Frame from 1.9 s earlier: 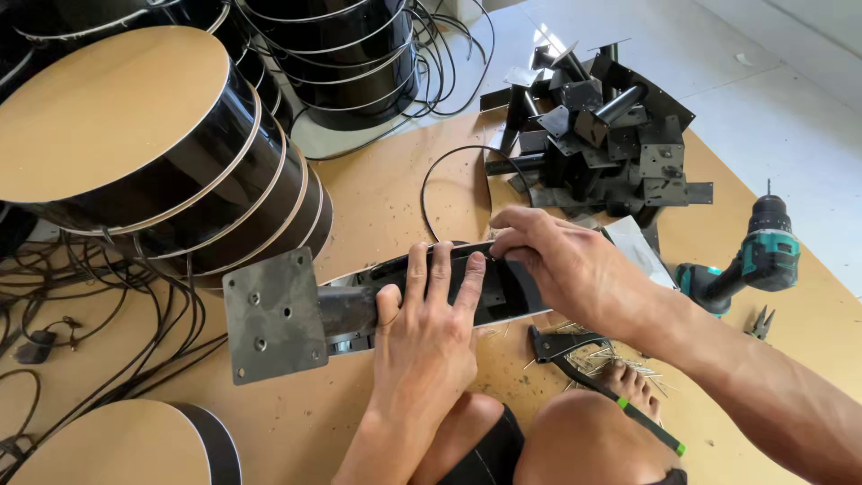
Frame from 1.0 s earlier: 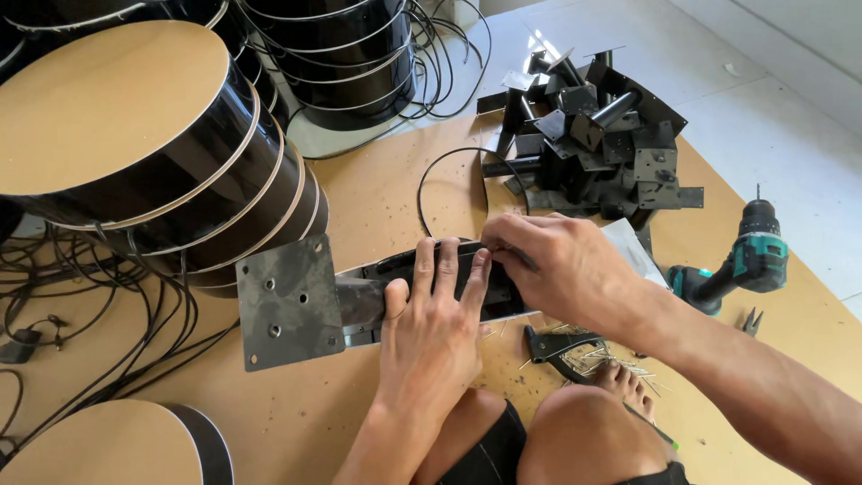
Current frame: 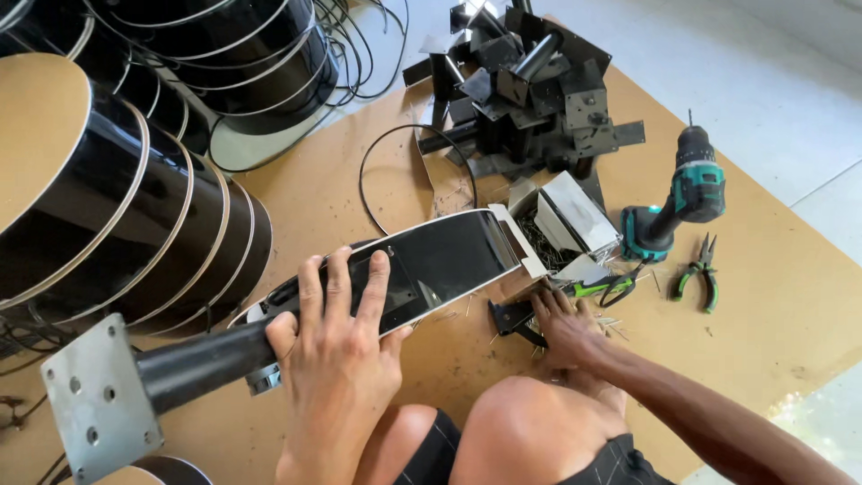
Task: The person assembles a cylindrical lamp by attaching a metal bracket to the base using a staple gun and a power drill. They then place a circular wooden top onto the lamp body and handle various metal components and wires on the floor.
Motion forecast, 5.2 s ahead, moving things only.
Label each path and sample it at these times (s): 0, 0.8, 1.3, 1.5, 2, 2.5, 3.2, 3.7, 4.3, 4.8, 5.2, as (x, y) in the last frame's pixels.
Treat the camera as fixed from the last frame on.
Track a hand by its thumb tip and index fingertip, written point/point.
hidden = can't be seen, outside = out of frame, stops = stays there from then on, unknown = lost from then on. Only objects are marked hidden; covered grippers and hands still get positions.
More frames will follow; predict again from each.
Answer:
round black lamp body with metal bracket: (391, 286) (359, 292) (353, 298) (354, 299) (354, 300) (357, 302) (351, 310) (353, 309) (343, 313) stops
black and green hand rivet gun: (552, 299) (604, 317) (533, 281) (527, 281) (533, 280) (517, 285) (544, 286) (515, 284) (526, 305) (523, 275) (529, 295)
left hand: (399, 334)/(378, 256) (391, 327)/(366, 252) (376, 325)/(376, 253) (385, 324)/(375, 255) (383, 320)/(378, 254) (375, 321)/(384, 260) (365, 330)/(375, 265) (371, 329)/(383, 264) (360, 336)/(370, 268) (362, 328)/(370, 266) (365, 340)/(372, 271)
right hand: (539, 368)/(533, 293) (570, 335)/(537, 284) (481, 287)/(511, 296) (475, 287)/(504, 293) (482, 288)/(477, 234) (462, 280)/(522, 275) (489, 297)/(506, 292) (481, 301)/(529, 293) (473, 309)/(492, 301) (477, 302)/(493, 264) (475, 313)/(514, 300)

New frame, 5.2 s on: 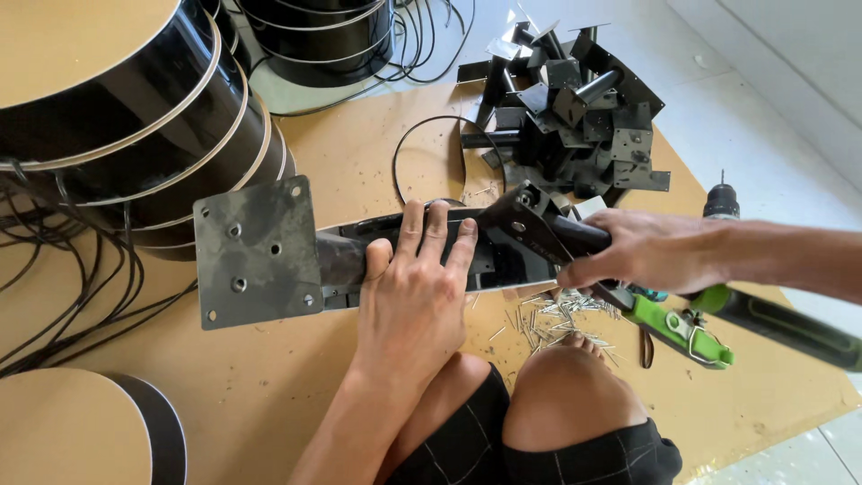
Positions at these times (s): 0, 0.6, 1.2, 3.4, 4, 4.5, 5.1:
round black lamp body with metal bracket: (434, 256) (434, 250) (449, 229) (417, 244) (410, 248) stops
black and green hand rivet gun: (633, 269) (620, 281) (696, 330) (570, 354) stops
teal and black cordless drill: (718, 213) (718, 213) (718, 213) (670, 226) (659, 213) (649, 201) (648, 205)
left hand: (444, 283)/(470, 221) (460, 294)/(473, 216) (448, 270)/(464, 193) (463, 265)/(428, 185) (488, 282)/(443, 179) (487, 285)/(449, 183) (484, 289)/(453, 188)
right hand: (561, 281)/(589, 281) (560, 279)/(584, 283) (654, 332)/(628, 321) (695, 278)/(694, 205) (660, 262)/(645, 224) (674, 253)/(660, 201) (674, 259)/(665, 212)

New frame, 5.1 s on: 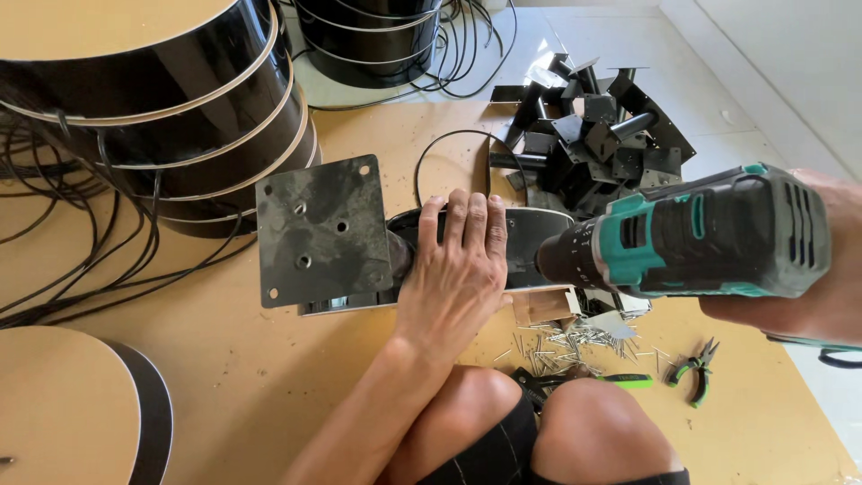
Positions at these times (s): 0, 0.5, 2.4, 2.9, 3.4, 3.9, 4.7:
round black lamp body with metal bracket: (444, 256) (443, 255) (459, 243) (452, 251) (465, 247) (482, 243) (469, 249)
teal and black cordless drill: (694, 240) (692, 236) (800, 218) (759, 283) (736, 285) (794, 269) (794, 269)
small metal rivet: hidden hidden hidden hidden hidden (632, 314) (622, 257)
left hand: (509, 302)/(498, 195) (509, 300)/(496, 194) (495, 265)/(510, 190) (503, 300)/(503, 177) (512, 303)/(507, 173) (510, 293)/(509, 175) (514, 296)/(515, 184)
right hand: (712, 298)/(707, 249) (708, 299)/(702, 231) (802, 395)/(795, 379) (710, 288)/(725, 281) (690, 287)/(701, 291) (639, 305)/(650, 314) (637, 262)/(643, 248)

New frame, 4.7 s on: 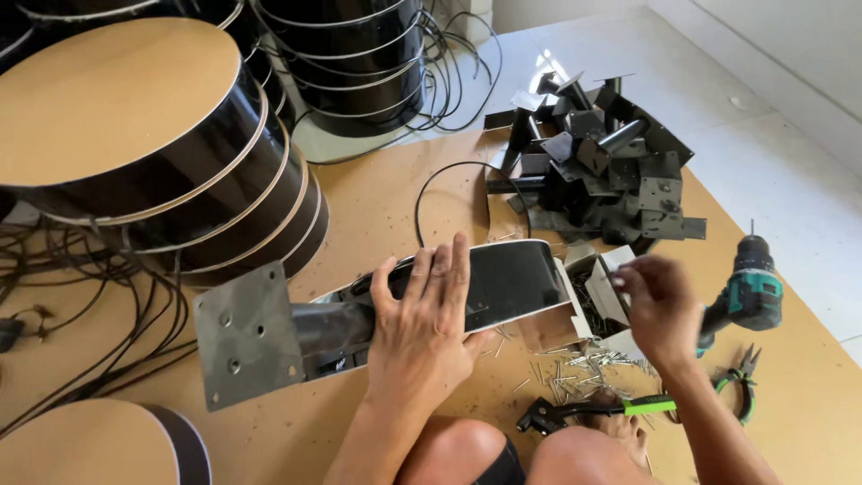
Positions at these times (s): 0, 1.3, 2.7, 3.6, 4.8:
round black lamp body with metal bracket: (434, 299) (429, 298) (418, 300) (409, 305) (411, 302)
black and green hand rivet gun: (593, 410) (593, 410) (676, 333) (631, 296) (622, 318)
small metal rivet: (613, 276) (480, 298) (480, 298) hidden hidden
right hand: (626, 281)/(630, 267) (581, 346)/(564, 343) (578, 334)/(578, 322) (586, 309)/(612, 268) (546, 327)/(594, 295)

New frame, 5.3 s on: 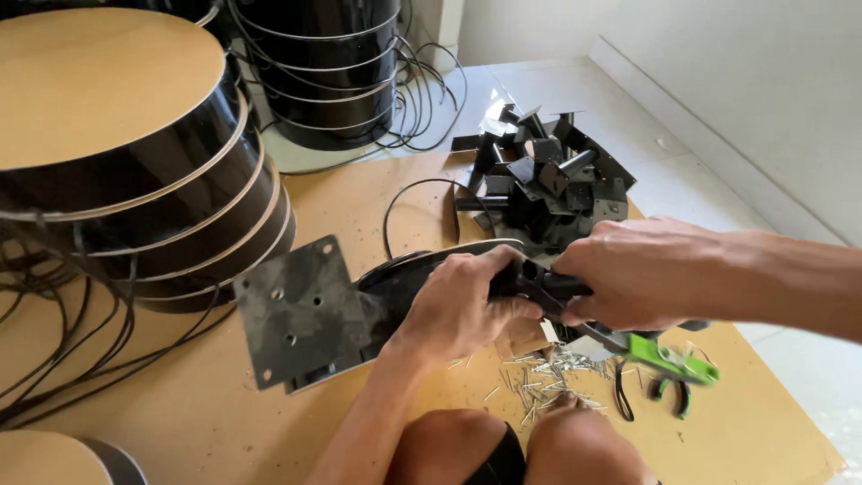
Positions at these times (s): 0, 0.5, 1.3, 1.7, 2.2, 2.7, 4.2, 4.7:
round black lamp body with metal bracket: (418, 303) (420, 286) (417, 291) (428, 295) (421, 302) (426, 299) (417, 290) (415, 289)
black and green hand rivet gun: (613, 313) (641, 308) (628, 318) (626, 315) (605, 344) (625, 322) (558, 391) (557, 380)
left hand: (540, 314)/(531, 273) (539, 304)/(530, 257) (483, 319)/(445, 239) (471, 317)/(456, 239) (465, 320)/(455, 243) (477, 327)/(461, 243) (444, 319)/(434, 235) (450, 318)/(421, 232)
right hand: (568, 320)/(585, 306) (592, 341)/(584, 329) (589, 350)/(587, 336) (576, 327)/(592, 329) (571, 355)/(582, 347) (580, 340)/(601, 339) (534, 406)/(537, 379) (505, 394)/(508, 358)

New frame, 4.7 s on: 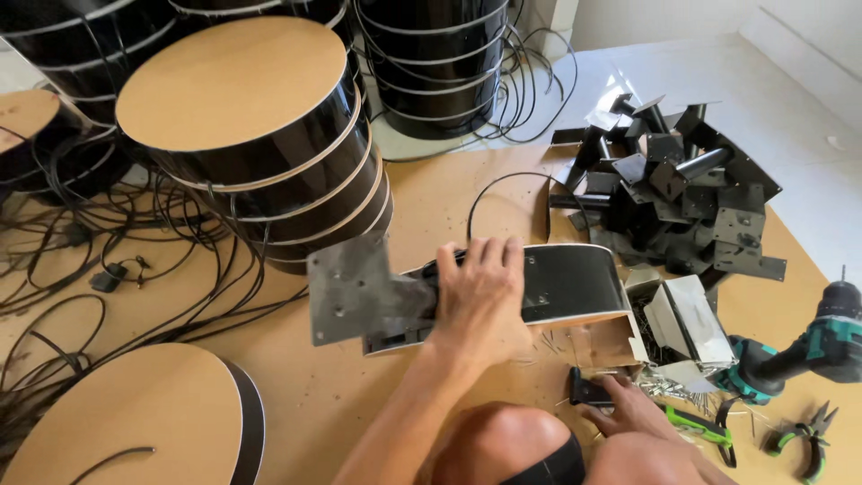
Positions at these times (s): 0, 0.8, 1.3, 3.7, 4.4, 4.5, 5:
round black lamp body with metal bracket: (498, 292) (627, 147) (719, 182) (384, 215) (258, 410) (247, 414) (186, 425)
black and green hand rivet gun: (646, 411) (713, 428) (713, 428) hidden hidden hidden hidden
left hand: (530, 326)/(511, 238) (439, 196)/(401, 129) (553, 268)/(533, 252) outside/(274, 455) outside outside outside
right hand: (584, 412)/(592, 376) (758, 289)/(709, 229) outside/(861, 251) (507, 204)/(478, 191) (327, 317)/(335, 347) (320, 332)/(329, 350) (281, 398)/(292, 368)

